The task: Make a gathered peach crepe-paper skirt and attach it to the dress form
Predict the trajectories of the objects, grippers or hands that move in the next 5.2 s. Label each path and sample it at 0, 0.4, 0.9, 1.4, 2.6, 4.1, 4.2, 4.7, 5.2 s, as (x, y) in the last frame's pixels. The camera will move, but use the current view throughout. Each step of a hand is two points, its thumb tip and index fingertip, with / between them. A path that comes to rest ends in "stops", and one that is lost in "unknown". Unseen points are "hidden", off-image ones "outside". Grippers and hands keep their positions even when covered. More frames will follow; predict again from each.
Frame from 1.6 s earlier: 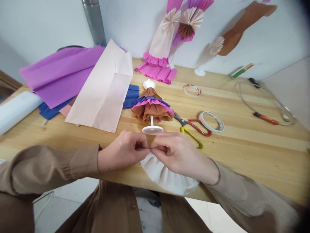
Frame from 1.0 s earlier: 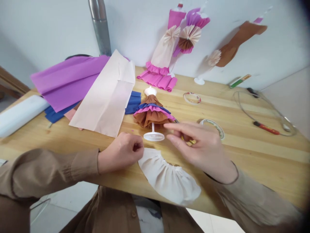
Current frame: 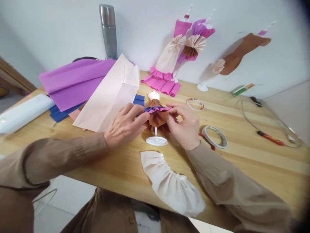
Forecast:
left hand: (145, 123)/(147, 120) (150, 110)/(154, 105) (153, 110)/(151, 110) (157, 114)/(156, 114) unknown
right hand: (170, 115)/(166, 117) (171, 114)/(167, 116) (166, 114)/(163, 113) (166, 117)/(163, 115) (168, 109)/(167, 114) stops

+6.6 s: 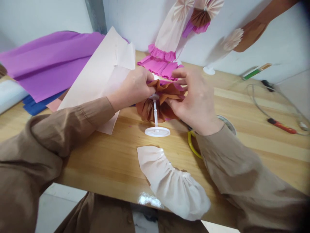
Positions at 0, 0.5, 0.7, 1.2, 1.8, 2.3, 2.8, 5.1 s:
gathered peach crepe-paper skirt: (172, 186) (172, 186) (172, 186) (172, 186) (172, 186) (177, 175) (178, 173) (158, 106)
left hand: (155, 88)/(146, 94) (162, 95)/(162, 89) (154, 89)/(158, 93) (156, 91)/(153, 93) (159, 89)/(155, 92) (160, 90)/(155, 93) (158, 89)/(156, 92) unknown
right hand: (168, 95)/(168, 79) (172, 93)/(164, 92) (171, 92)/(165, 93) (169, 94)/(164, 94) (184, 160)/(184, 167) (216, 208)/(208, 193) (203, 209)/(189, 176) (186, 113)/(189, 96)

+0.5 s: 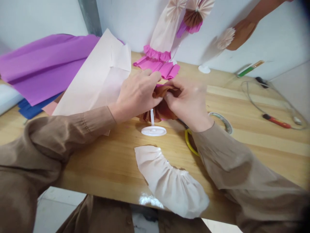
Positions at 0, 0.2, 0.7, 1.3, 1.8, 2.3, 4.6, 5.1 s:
gathered peach crepe-paper skirt: (170, 184) (170, 184) (170, 184) (170, 184) (175, 173) (176, 171) (153, 105) (157, 105)
left hand: (158, 94)/(157, 89) (149, 89)/(154, 92) (152, 90)/(149, 92) (155, 89)/(151, 91) (156, 89)/(151, 93) (153, 88)/(152, 92) unknown
right hand: (167, 92)/(159, 91) (167, 91)/(161, 92) (164, 93)/(160, 93) (181, 158)/(181, 165) (214, 205)/(205, 190) (201, 206)/(187, 174) (180, 111)/(182, 94) (180, 112)/(187, 94)

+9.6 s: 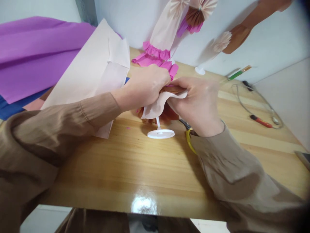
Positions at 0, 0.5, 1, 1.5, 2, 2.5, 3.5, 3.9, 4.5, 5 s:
gathered peach crepe-paper skirt: (162, 102) (162, 99) (163, 104) (165, 104) (180, 95) (173, 91) (171, 90) (167, 92) (161, 105) (166, 109)
left hand: (163, 90)/(159, 94) (163, 91)/(156, 92) (158, 89)/(159, 95) (157, 87)/(158, 95) (171, 101)/(174, 92) (166, 89)/(167, 93) (163, 86)/(159, 89) (156, 98)/(144, 94) (153, 93)/(151, 88) (151, 84)/(150, 93)
right hand: (169, 91)/(162, 90) (168, 92)/(167, 95) (167, 92)/(167, 98) (169, 89)/(170, 96) (173, 88)/(175, 96) (174, 93)/(165, 93) (170, 91)/(170, 96) (170, 91)/(164, 92) (172, 90)/(165, 92) (170, 97)/(159, 82)

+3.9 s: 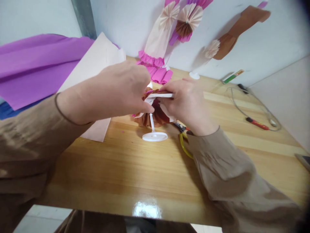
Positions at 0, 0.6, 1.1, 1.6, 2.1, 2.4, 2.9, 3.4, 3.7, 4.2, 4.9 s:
gathered peach crepe-paper skirt: (159, 98) (154, 110) (157, 114) (151, 113) (148, 111) (153, 113) (162, 103) (161, 97) (160, 98) (159, 96) (158, 96)
small white dress form with brown, pink and blue paper skirt: (152, 109) (149, 108) (148, 109) (147, 109) (145, 108) (147, 109) (151, 112) stops
left hand: (147, 104)/(137, 100) (145, 99)/(144, 95) (144, 91)/(144, 99) (145, 90)/(146, 97) (144, 90)/(144, 98) (146, 98)/(148, 101) (154, 108)/(155, 93) unknown
right hand: (162, 96)/(157, 97) (163, 96)/(157, 98) (161, 102)/(150, 89) (158, 105)/(148, 80) (152, 104)/(143, 96) (160, 100)/(149, 77) (167, 100)/(153, 79) (168, 99)/(153, 80) (169, 99)/(153, 80) (167, 97)/(151, 81) (158, 95)/(153, 99)

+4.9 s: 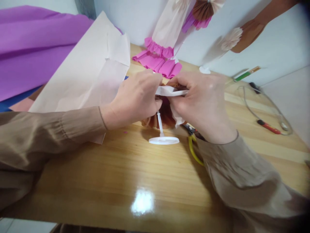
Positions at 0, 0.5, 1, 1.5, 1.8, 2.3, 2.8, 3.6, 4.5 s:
gathered peach crepe-paper skirt: (169, 93) (165, 96) (165, 97) (165, 97) (167, 95) (169, 97) (172, 96) (182, 94) (181, 100)
left hand: (158, 96)/(159, 93) (149, 91)/(153, 97) (151, 92)/(153, 100) (153, 95)/(155, 97) (157, 90)/(157, 97) (157, 93)/(158, 100) unknown
right hand: (169, 91)/(163, 96) (169, 91)/(157, 93) (170, 91)/(157, 94) (169, 91)/(158, 94) (169, 94)/(156, 87) (174, 94)/(161, 95) (177, 100)/(169, 87) (180, 94)/(171, 87) (179, 104)/(182, 75)

